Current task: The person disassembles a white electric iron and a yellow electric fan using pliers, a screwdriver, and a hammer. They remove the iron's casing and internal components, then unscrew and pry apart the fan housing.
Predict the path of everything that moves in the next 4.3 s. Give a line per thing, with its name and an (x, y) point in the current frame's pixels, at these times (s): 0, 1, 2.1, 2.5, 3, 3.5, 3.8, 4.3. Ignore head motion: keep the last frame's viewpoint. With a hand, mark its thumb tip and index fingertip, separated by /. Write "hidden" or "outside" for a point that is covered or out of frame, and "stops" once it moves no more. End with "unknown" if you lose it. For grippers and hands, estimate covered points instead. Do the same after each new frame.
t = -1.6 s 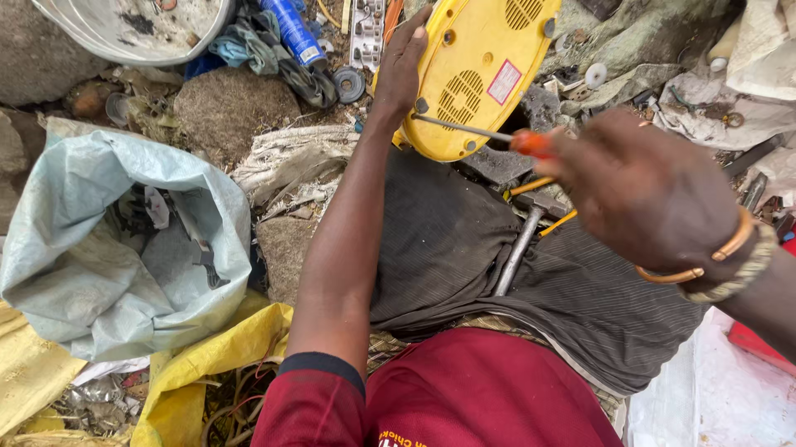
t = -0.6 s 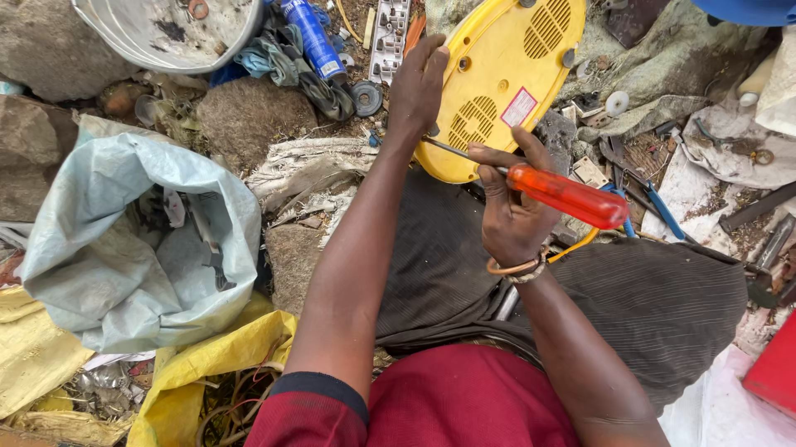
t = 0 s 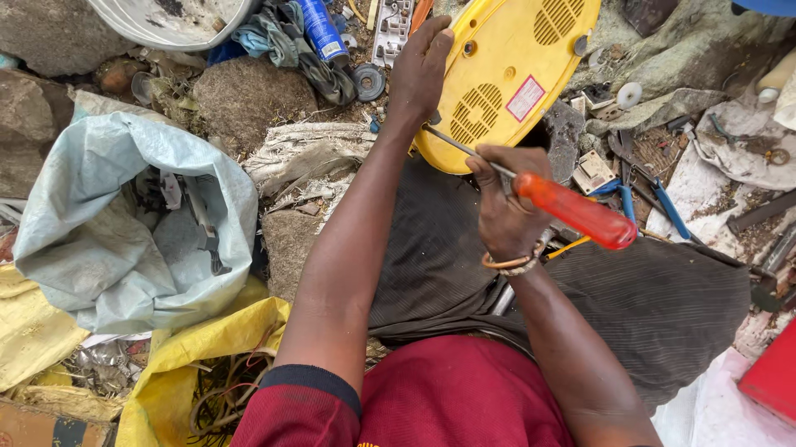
red-handled screwdriver: (529, 186) (662, 117) (638, 22) (644, 80) (629, 104) (634, 83) (620, 60) (650, 88)
left hand: (445, 36)/(443, 19) (484, 44)/outside (490, 49)/(488, 32) (490, 60)/(468, 5) (483, 67)/(453, 21) (476, 63)/(451, 23) (481, 55)/(455, 18) (490, 51)/(471, 11)
right hand: (473, 157)/(497, 137) (611, 86)/(698, 69) outside/(733, 50) outside/(767, 146) outside/(753, 174) outside/(761, 148) outside/(733, 105) (681, 107)/(684, 100)

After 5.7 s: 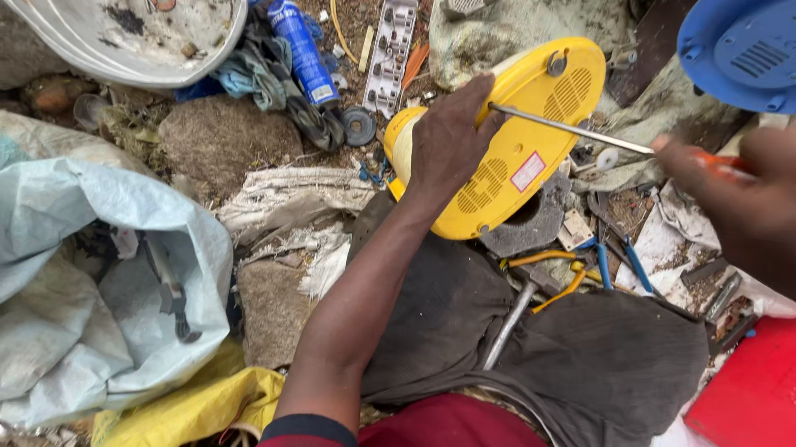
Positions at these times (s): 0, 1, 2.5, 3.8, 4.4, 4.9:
yellow and cream appliance housing: (507, 139) (501, 137) (480, 112) hidden (494, 151) (487, 164)
red-handled screwdriver: (659, 153) (659, 144) (660, 333) (628, 294) (623, 275) (578, 315)
left hand: (505, 115)/(487, 76) (507, 128)/(484, 68) (475, 40)/(453, 32) unknown
right hand: (660, 175)/(689, 166) (691, 183)/(757, 135) (701, 365)/(686, 362) (652, 325)/(666, 316) (642, 300)/(637, 283) (597, 332)/(585, 313)

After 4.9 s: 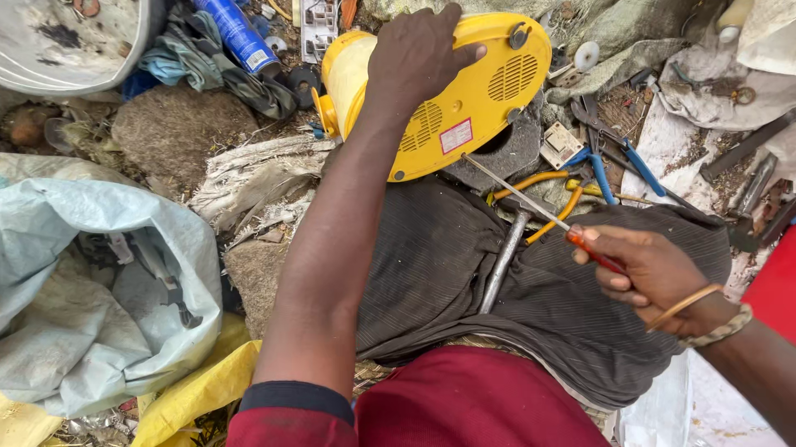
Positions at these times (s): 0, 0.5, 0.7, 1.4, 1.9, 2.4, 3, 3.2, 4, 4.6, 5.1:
yellow and cream appliance housing: (448, 93) (446, 95) (445, 94) (442, 95) (423, 93) (426, 95) (424, 92) (418, 105) (406, 94) (393, 113) (391, 112)
red-handled screwdriver: (572, 233) (541, 252) (545, 248) (558, 249) (604, 170) (615, 129) (620, 126) (624, 136) (637, 236) (620, 211) (695, 157)
left hand: (482, 51)/(451, 19) (474, 47)/(445, 12) (478, 49)/(449, 14) (468, 50)/(444, 9) (517, 59)/(484, 29) (514, 47)/(478, 31) (512, 49)/(474, 45) (519, 71)/(482, 59) (487, 89)/(476, 60) (464, 140)/(483, 119) (466, 135)/(492, 90)
right hand: (592, 247)/(581, 230) (555, 257)/(550, 244) (556, 264)/(553, 246) (566, 270)/(575, 248) (626, 189)/(637, 171) (648, 149)/(659, 128) (649, 162)/(651, 135) (651, 153)/(649, 136) (675, 261)/(700, 268) (666, 229)/(700, 225) (735, 190)/(755, 188)

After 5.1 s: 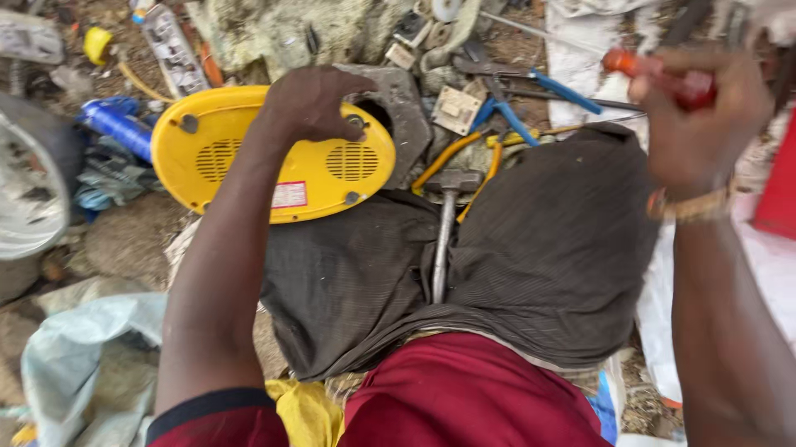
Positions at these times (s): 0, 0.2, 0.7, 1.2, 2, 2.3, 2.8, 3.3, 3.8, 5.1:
yellow and cream appliance housing: (276, 154) (274, 155) (282, 146) (284, 139) (298, 128) stops
red-handled screwdriver: (612, 60) (643, 67) (673, 11) stops
yellow-handled screwdriver: (512, 138) (512, 138) (512, 138) (512, 138) hidden hidden (530, 104) (470, 187) (422, 168) (405, 162)
orange-handled pliers: (468, 161) (468, 161) (468, 161) (468, 161) (486, 150) (489, 139) (457, 160) stops
left hand: (360, 140)/(369, 84) (323, 125)/(301, 75) (219, 117)/(177, 111) (223, 115)/(178, 104) (235, 94)/(185, 95) (235, 95)/(181, 90) (236, 97)/(187, 98) (234, 100)/(185, 98) (239, 99)/(189, 97) (245, 102)/(195, 81)
right hand: (645, 93)/(665, 84) (677, 79)/(695, 63) (503, 116)/(496, 103) (529, 142)/(529, 124) (520, 140)/(536, 100) (522, 148)/(554, 96) (561, 83)/(596, 62) (510, 153)/(538, 145) (488, 141)/(485, 144) (495, 152)/(473, 127)

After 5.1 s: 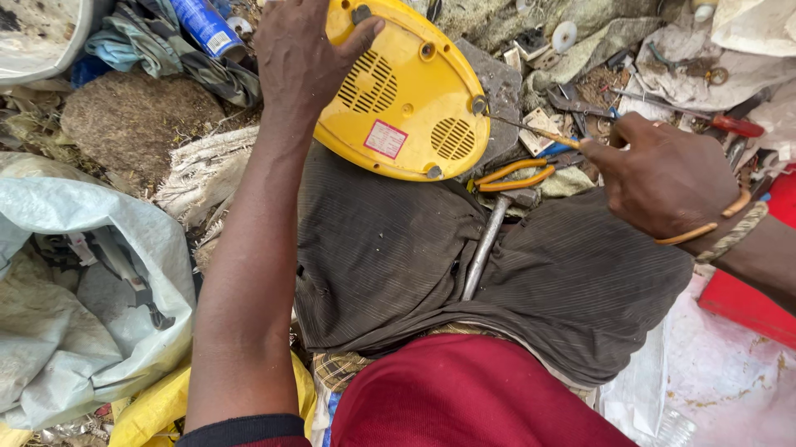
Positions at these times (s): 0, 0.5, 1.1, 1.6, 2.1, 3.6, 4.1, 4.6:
yellow and cream appliance housing: (396, 87) (396, 89) (397, 91) (396, 97) (399, 96) (410, 98) stops
yellow-handled screwdriver: (580, 145) (595, 147) (590, 151) (590, 160) (590, 151) hidden hidden hidden
left hand: (372, 32)/outside (370, 31)/outside (371, 32)/outside (375, 24)/(338, 3) (369, 18)/outside unknown
right hand: (603, 172)/(589, 145) (603, 149)/(602, 153) (590, 160)/(594, 138) (597, 164)/(597, 154) (597, 166)/(629, 145) unknown

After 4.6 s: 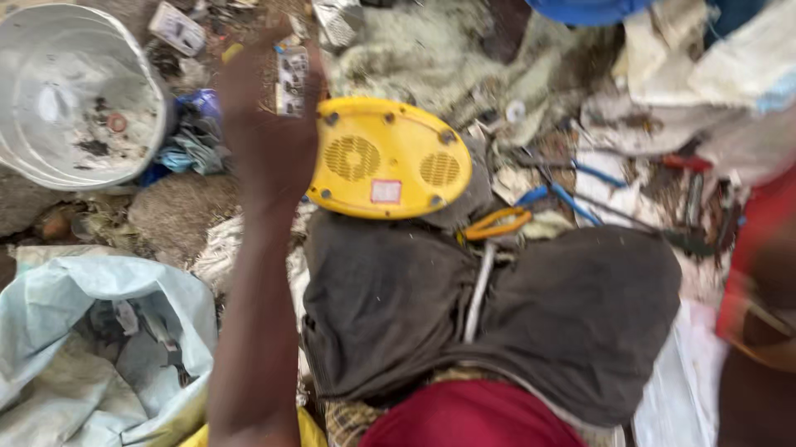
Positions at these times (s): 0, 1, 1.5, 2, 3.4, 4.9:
yellow and cream appliance housing: (386, 158) (378, 154) (382, 159) (383, 161) (419, 149) (417, 145)
metal-handled hammer: (480, 288) hidden hidden hidden (475, 295) (577, 104)
left hand: (332, 88)/(252, 35) (375, 140)/(338, 114) (389, 122)/(353, 103) (389, 119)/(354, 98) (342, 146)/(351, 142) (358, 154)/(344, 150)

